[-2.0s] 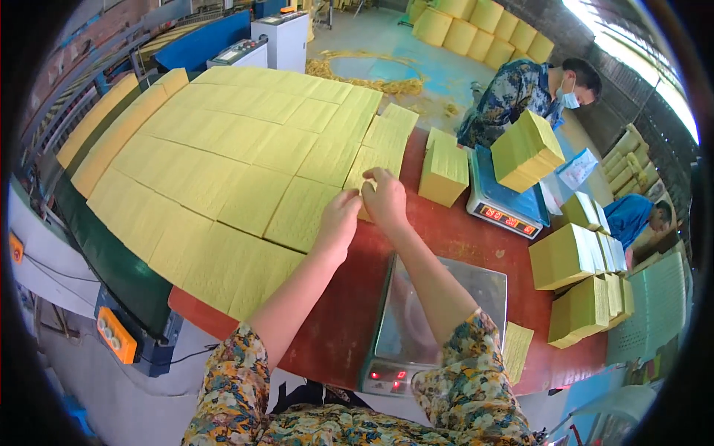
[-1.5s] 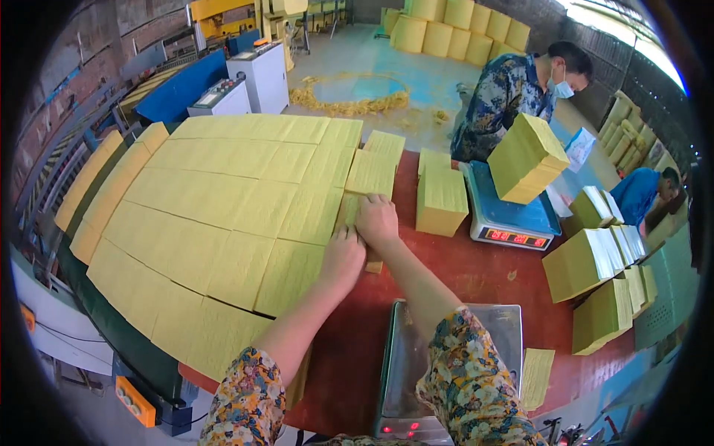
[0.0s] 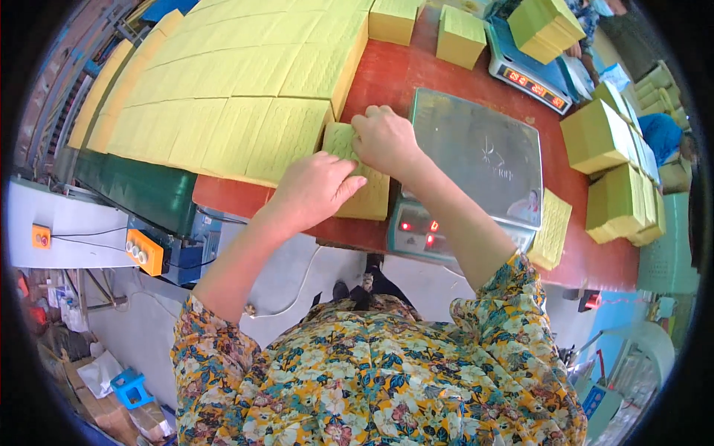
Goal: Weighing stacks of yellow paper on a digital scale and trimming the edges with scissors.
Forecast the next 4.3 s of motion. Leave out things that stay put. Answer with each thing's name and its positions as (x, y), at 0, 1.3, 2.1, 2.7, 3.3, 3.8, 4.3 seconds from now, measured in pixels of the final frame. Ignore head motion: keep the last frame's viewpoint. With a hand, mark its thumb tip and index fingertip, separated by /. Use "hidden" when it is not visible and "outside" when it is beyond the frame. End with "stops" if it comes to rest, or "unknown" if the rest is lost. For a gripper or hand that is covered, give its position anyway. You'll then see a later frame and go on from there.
stack of yellow paper: (357, 176) (334, 270) (522, 143) (506, 140) stops
left hand: (362, 182)/(348, 176) (288, 264)/(298, 241) (440, 167)/(458, 165) (483, 138)/(499, 109) (475, 122)/(494, 114) (458, 89)/(467, 81) (472, 93)/(470, 90)
right hand: (362, 136)/(365, 130) (376, 293)/(365, 278) (515, 155)/(514, 134) (518, 157)/(517, 140) (512, 159)/(503, 133) (520, 153)/(519, 140) (523, 148)/(525, 131)

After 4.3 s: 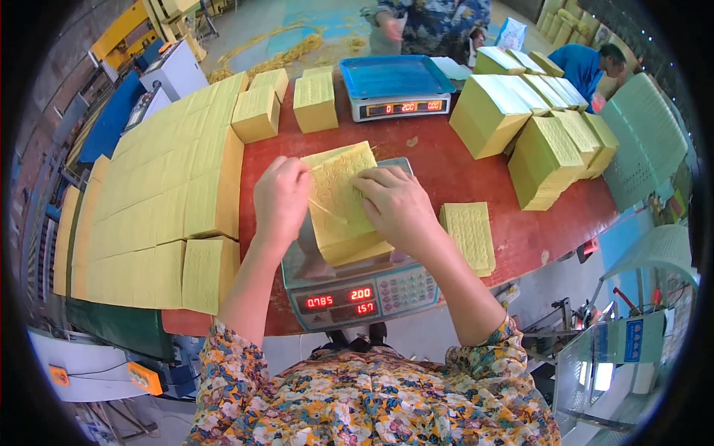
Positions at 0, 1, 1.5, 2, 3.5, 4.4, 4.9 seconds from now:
stack of yellow paper: (255, 115) (255, 115) (255, 115) (260, 114) (252, 193) (278, 185) (276, 203)
left hand: (304, 175)/(300, 174) (296, 321)/(286, 292) (331, 241)/(324, 227) (252, 109)/(251, 113) (250, 181)/(235, 153) (277, 296)/(265, 270) (264, 282)/(260, 272)
right hand: (366, 199)/(361, 183) (371, 191)/(361, 175) (345, 173)/(335, 157) (324, 255)/(317, 246) (383, 323)/(372, 318) (260, 149)/(277, 143) (255, 178)/(272, 170)

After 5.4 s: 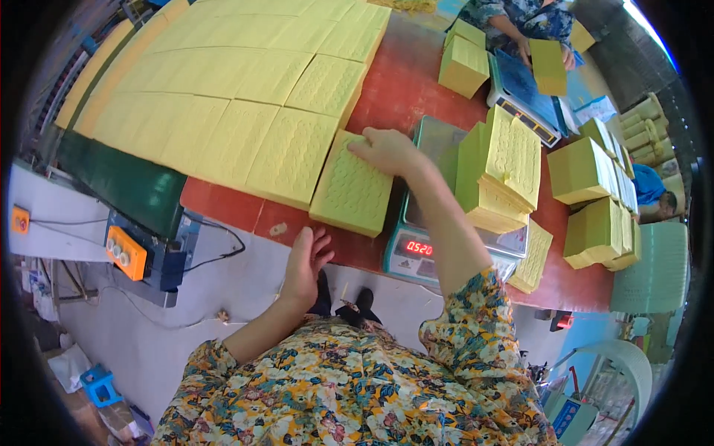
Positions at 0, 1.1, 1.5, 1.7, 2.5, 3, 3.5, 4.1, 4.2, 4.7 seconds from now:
stack of yellow paper: (500, 169) (500, 169) (500, 169) (500, 169) (500, 169) (482, 166) (493, 168) (479, 165) (480, 167) (487, 155)
stack of yellow paper: (354, 185) (316, 277) (360, 323) (380, 306) (438, 273) (389, 183) (394, 168) (445, 209) (426, 207) (552, 262)
left hand: (303, 231)/(314, 224) (271, 283)/(278, 265) (313, 293)/(324, 255) (303, 280)/(324, 256) (338, 296)/(350, 256) (256, 209)/(290, 174) (267, 195)/(299, 165) (324, 225)/(348, 221) (312, 230)/(336, 213) (493, 282)/(479, 212)
right hand: (352, 147)/(369, 144) (328, 222)/(330, 198) (357, 268)/(329, 279) (388, 266)/(356, 269) (500, 201)/(492, 190) (502, 113)/(500, 115) (511, 110)/(502, 109) (504, 114)/(497, 108) (505, 118)/(499, 108) (511, 127)/(514, 114)

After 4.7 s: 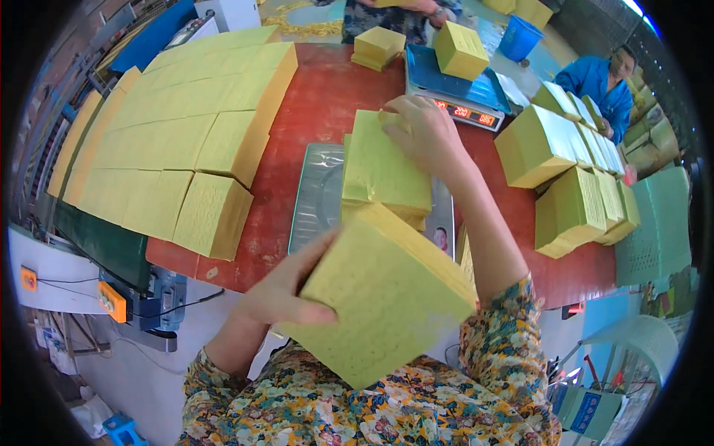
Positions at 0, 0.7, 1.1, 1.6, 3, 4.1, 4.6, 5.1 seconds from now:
stack of yellow paper: (385, 165) (382, 165) (377, 168) (376, 174) (413, 187) stops
stack of yellow paper: (374, 295) (373, 307) (365, 312) (360, 312) (302, 111) (309, 116) (308, 119) (289, 114)
small folded yellow paper scrap: hidden hidden hidden hidden (421, 147) hidden hidden (409, 136)
left hand: (330, 316)/(348, 236) (343, 331)/(363, 246) (338, 324)/(358, 242) (334, 323)/(360, 243) (278, 132)/(300, 124) (287, 131)/(334, 115) (278, 134)/(328, 116) (268, 144)/(306, 129)
right hand: (386, 129)/(392, 111) (404, 213)/(393, 184) (425, 191)/(412, 165) (407, 233)/(393, 206) (424, 142)/(420, 153) (396, 152)/(394, 155) (407, 148)/(400, 153) (404, 139)/(400, 145)

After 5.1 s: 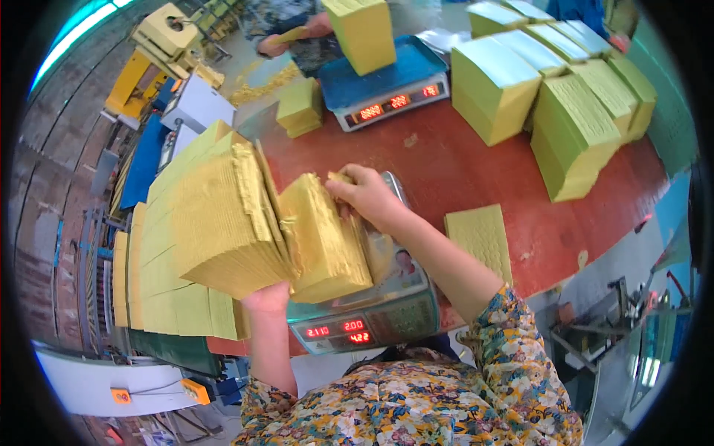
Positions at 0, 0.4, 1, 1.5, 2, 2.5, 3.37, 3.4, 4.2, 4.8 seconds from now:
stack of yellow paper: (231, 221) (263, 221) (244, 223) (237, 226) stops
small folded yellow paper scrap: (338, 178) (356, 178) (328, 170) (370, 183) (369, 176) (349, 195) (364, 219) (363, 219) (346, 200) (352, 197)
left hand: (224, 252)/(253, 222) (231, 265)/(257, 234) (230, 256)/(254, 225) (224, 249)/(256, 212) (224, 249)/(255, 211) (222, 249)/(260, 210) (221, 255)/(247, 223) (221, 254)/(248, 222) (225, 258)/(249, 225) (227, 260)/(252, 228)
right hand: (332, 185)/(335, 191) (343, 185)/(344, 188) (317, 175)/(324, 183) (360, 197)/(362, 197) (362, 188)/(364, 189) (357, 207)/(356, 210) (357, 231)/(360, 239) (355, 232)/(358, 240) (336, 213)/(339, 218) (339, 208)/(342, 213)

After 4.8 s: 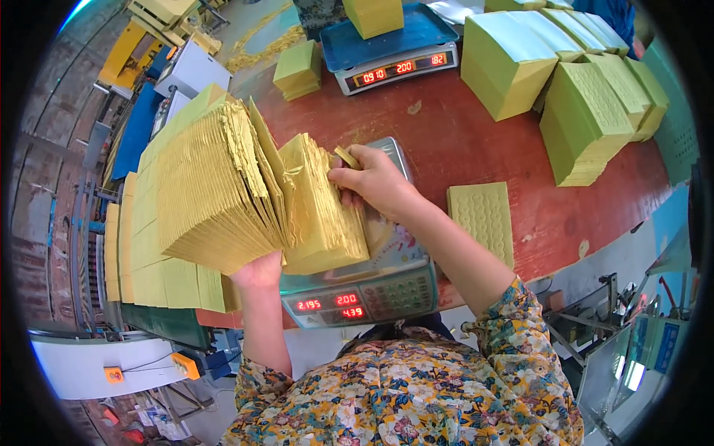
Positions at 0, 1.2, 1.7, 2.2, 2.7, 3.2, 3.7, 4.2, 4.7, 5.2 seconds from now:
stack of yellow paper: (223, 187) (264, 288) (290, 283) (293, 313) (305, 343) (235, 317) (232, 264) (257, 170) (271, 171) (278, 181)
left hand: (210, 226)/(238, 191) (212, 310)/(234, 285) (230, 309)/(256, 277) (258, 326)/(288, 291) (264, 342)/(294, 312) (216, 371)/(235, 351) (182, 290)/(201, 260) (206, 175)/(229, 161) (223, 173)/(247, 160) (220, 177)/(249, 158)
right hand: (332, 168)/(336, 174) (319, 333)/(330, 333) (365, 325)/(368, 328) (399, 362)/(422, 335) (377, 329)/(379, 322) (378, 326)/(383, 307) (297, 318)/(293, 275) (320, 165)/(314, 169) (336, 175)/(331, 173) (346, 183)/(345, 169)

